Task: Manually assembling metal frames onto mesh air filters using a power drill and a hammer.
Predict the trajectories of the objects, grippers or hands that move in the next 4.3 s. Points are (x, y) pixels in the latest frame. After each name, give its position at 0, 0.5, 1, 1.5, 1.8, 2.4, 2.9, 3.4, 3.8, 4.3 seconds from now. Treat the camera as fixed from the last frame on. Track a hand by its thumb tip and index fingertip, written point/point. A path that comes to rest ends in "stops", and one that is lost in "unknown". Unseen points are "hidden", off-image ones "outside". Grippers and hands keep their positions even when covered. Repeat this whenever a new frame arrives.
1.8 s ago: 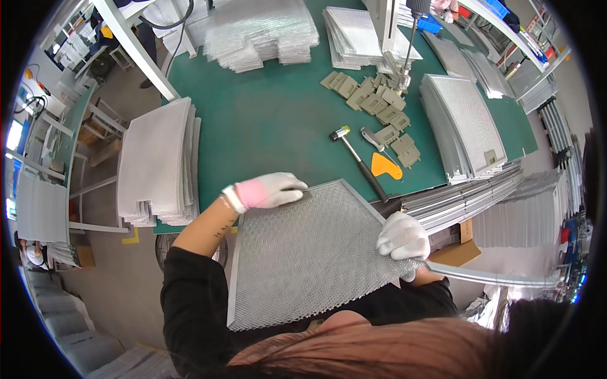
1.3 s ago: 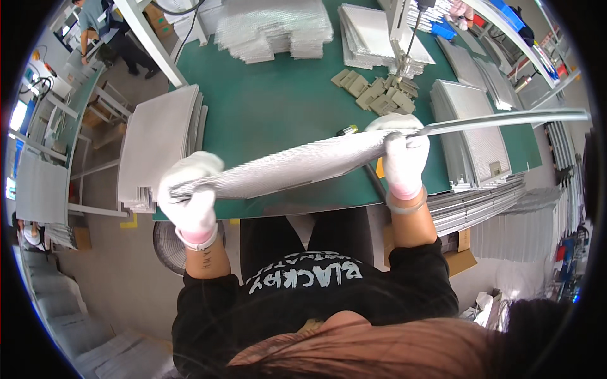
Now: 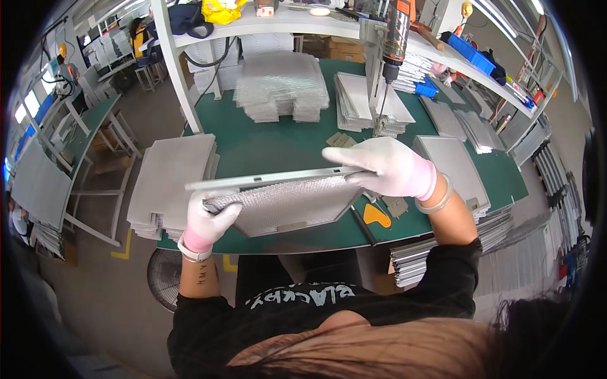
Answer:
metal-framed mesh filter: (289, 203) (273, 207) (273, 202) (274, 205) (274, 205) (276, 211) (268, 165) (274, 171) (284, 170) (282, 172)
black-handled mallet: (358, 220) (358, 220) (358, 220) (358, 220) (358, 220) (358, 220) (358, 220) (391, 206) (421, 180) (427, 175)
left hand: (234, 208)/(236, 194) (243, 190)/(199, 174) (223, 180)/(207, 163) (228, 182)/(215, 169) (227, 181)/(216, 168) (227, 185)/(219, 171) (211, 146)/(205, 128) (353, 189)/(363, 173) (358, 189)/(355, 159) (359, 187)/(353, 158)
right hand: (353, 176)/(333, 160) (319, 186)/(284, 174) (317, 179)/(280, 165) (300, 177)/(274, 165) (273, 174)/(263, 162) (253, 191)/(255, 175) (367, 185)/(368, 168) (398, 230)/(396, 214) (430, 218)/(440, 184) (432, 217)/(440, 183)

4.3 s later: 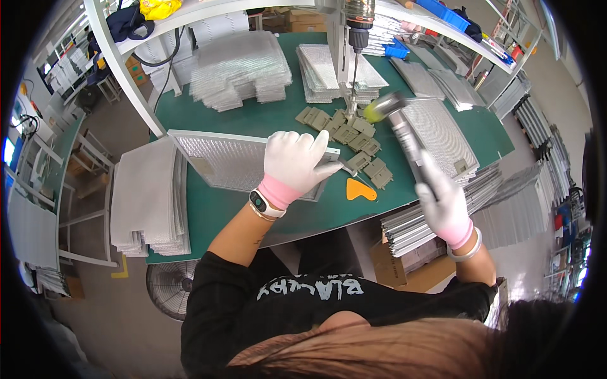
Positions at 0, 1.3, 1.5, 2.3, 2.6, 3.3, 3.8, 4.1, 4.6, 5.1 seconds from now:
metal-framed mesh filter: (249, 164) (251, 160) (248, 159) (223, 165) (224, 163) (232, 166) (239, 168) (243, 169) (256, 223) (266, 239)
black-handled mallet: (410, 147) (338, 197) stops
orange power drill with gray screw feeder: (359, 17) (364, 15) (375, 37) (330, 68) (328, 67) (285, 76) (310, 77) (348, 39) (349, 45) (356, 69)
left hand: (335, 166)/(323, 136) (337, 151)/(326, 157) (338, 147)/(327, 153) (338, 156)/(333, 155) (336, 157)/(330, 159) (333, 160)/(324, 163) (330, 166)/(320, 167) (327, 183)/(317, 185) (252, 273)/(246, 267) (237, 202)/(227, 203)
right hand: (420, 190)/(425, 153) outside outside (334, 41)/(276, 15) (345, 36)/(292, 12) (304, 55)/(258, 45) (350, 65)/(278, 40) outside (382, 5)/(362, 1) (360, 34)/(336, 3)

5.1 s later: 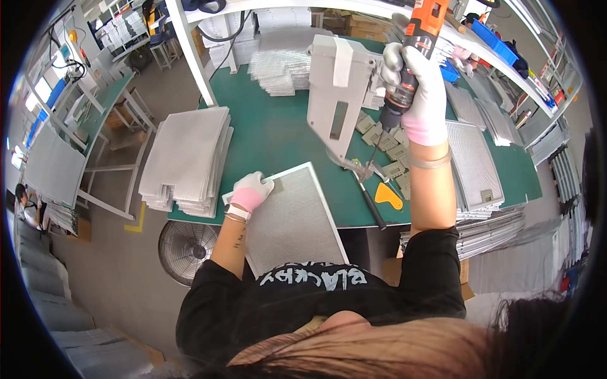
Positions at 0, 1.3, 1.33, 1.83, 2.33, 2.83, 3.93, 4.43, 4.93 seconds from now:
metal-framed mesh filter: (289, 223) (323, 248) (323, 249) (328, 254) (320, 245) (306, 233) (380, 210) (391, 215) (285, 199)
black-handled mallet: (366, 194) (366, 194) (366, 194) (366, 194) (366, 194) (366, 194) hidden hidden (358, 182)
orange power drill with gray screw feeder: (406, 81) (340, 155) (336, 160) (354, 170) (376, 121) (418, 80) (414, 22) stops
left hand: (272, 182)/(261, 181) (315, 240)/(309, 230) (316, 241)/(312, 232) (323, 247)/(323, 238) (313, 232)/(307, 222) (297, 205)/(292, 195) (203, 193)/(186, 183) (209, 188)/(173, 171) (266, 238)/(276, 186)
right hand: (411, 46)/(395, 17) (340, 141)/(337, 99) (332, 150)/(330, 109) (344, 185)/(338, 146) (406, 93)/(376, 59) (427, 49)/(414, 41) (444, 214)/(450, 193) (450, 223)/(455, 206) (351, 180)/(358, 159)

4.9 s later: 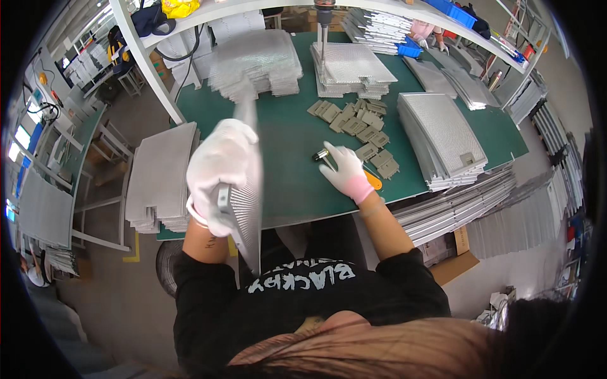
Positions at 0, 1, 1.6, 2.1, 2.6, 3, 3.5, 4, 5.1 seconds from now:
metal-framed mesh filter: (245, 194) (252, 129) (257, 181) (400, 168) (447, 133) (443, 126) stops
black-handled mallet: (334, 171) (364, 135) (329, 174) stops
notched fine mesh sheet: (161, 169) (161, 169) (161, 169) (161, 169) (163, 165) (109, 139) (253, 174) (264, 179) (250, 170)
notched shiny mesh sheet: (256, 55) (256, 55) (256, 55) (256, 55) (256, 55) (256, 55) (256, 55) (257, 52) (256, 159)
left hand: (232, 234)/(235, 183) (316, 142)/(302, 97) (204, 207)/(219, 200) (180, 199)/(161, 190) (174, 198)/(153, 191) (79, 185)/(92, 181) (269, 228)/(263, 211) (274, 211)/(261, 185) (233, 207)/(215, 191)
right hand: (326, 170)/(330, 147) (391, 180)/(379, 146) (352, 176)/(362, 147) (460, 193)/(463, 185) (473, 148)/(477, 141) (297, 256)/(285, 224) (229, 252)/(226, 243) (280, 58)/(296, 53) (313, 199)/(318, 172)

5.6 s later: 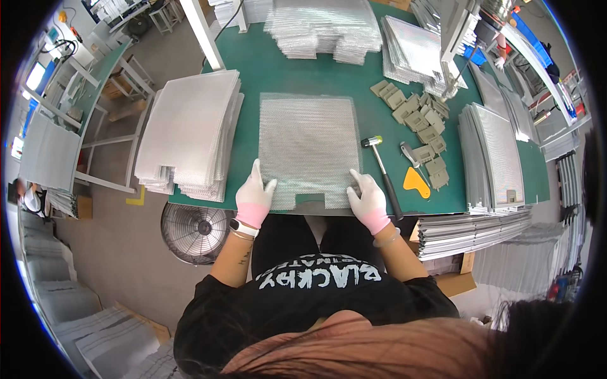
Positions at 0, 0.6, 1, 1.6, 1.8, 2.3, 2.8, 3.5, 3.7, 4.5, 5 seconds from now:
notched fine mesh sheet: (309, 156) (311, 151) (323, 150) (323, 150) (323, 150) (323, 150) hidden hidden hidden hidden hidden
notched shiny mesh sheet: (309, 150) (310, 149) (323, 150) (323, 150) (323, 150) (323, 150) hidden hidden hidden hidden hidden
notched silver mesh sheet: (419, 47) (419, 47) (419, 47) (432, 15) (425, 14) (311, 118) (318, 151) (318, 150) (318, 156) (320, 166) (319, 168)
gray-green plastic latch: hidden hidden hidden hidden hidden hidden hidden (436, 167) (432, 165) (326, 241) (326, 231)
left hand: (274, 180)/(256, 159) (275, 180)/(254, 156) (281, 187)/(280, 161) (287, 182)/(285, 157) (289, 183)/(283, 156) (271, 171)/(261, 147) (296, 183)/(277, 155) (295, 179)/(281, 148) (295, 188)/(291, 156) (302, 221)/(310, 224) (303, 224)/(313, 227)
right hand: (350, 190)/(353, 171) (350, 187)/(353, 169) (425, 77)/(436, 76) (444, 62)/(441, 65) (438, 90)/(454, 85) (373, 185)/(400, 149) (359, 183)/(375, 155) (383, 167)/(388, 155) (423, 168)/(439, 153) (330, 239)/(320, 235) (329, 229)/(323, 228)

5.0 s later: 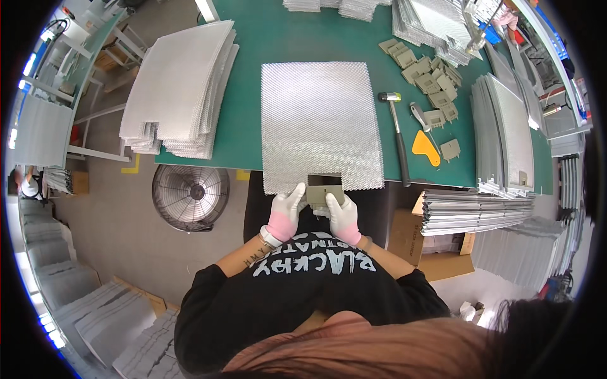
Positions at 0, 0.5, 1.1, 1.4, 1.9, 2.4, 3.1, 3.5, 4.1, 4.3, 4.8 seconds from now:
notched silver mesh sheet: (320, 125) (318, 125) (319, 124) (320, 124) (325, 142) (331, 140) (344, 115) stops
gray-green plastic latch: (324, 195) (327, 198) (326, 191) (326, 191) (354, 201) (352, 198) (328, 157) stops
long aluminum frame strip: hidden hidden hidden hidden hidden hidden (423, 204) (377, 220) (388, 225) (377, 223) (366, 219)
left hand: (300, 186)/(311, 191) (314, 192)/(319, 199) (308, 190)/(316, 193) (311, 225)/(314, 221) (351, 188)/(359, 158) (344, 179)/(355, 155) (348, 222)/(354, 211) (192, 195)/(256, 175) (274, 183)/(273, 170) (321, 198)/(326, 186) (350, 119)/(358, 120)
right hand: (329, 194)/(322, 192) (352, 182)/(344, 191) (344, 186)/(336, 190) (326, 194)/(315, 199) (361, 188)/(351, 188) (346, 190)/(337, 193) (380, 207)/(376, 201) (462, 212)/(452, 208) (424, 109)/(414, 114) (383, 146)/(373, 147) (372, 176)/(371, 152)

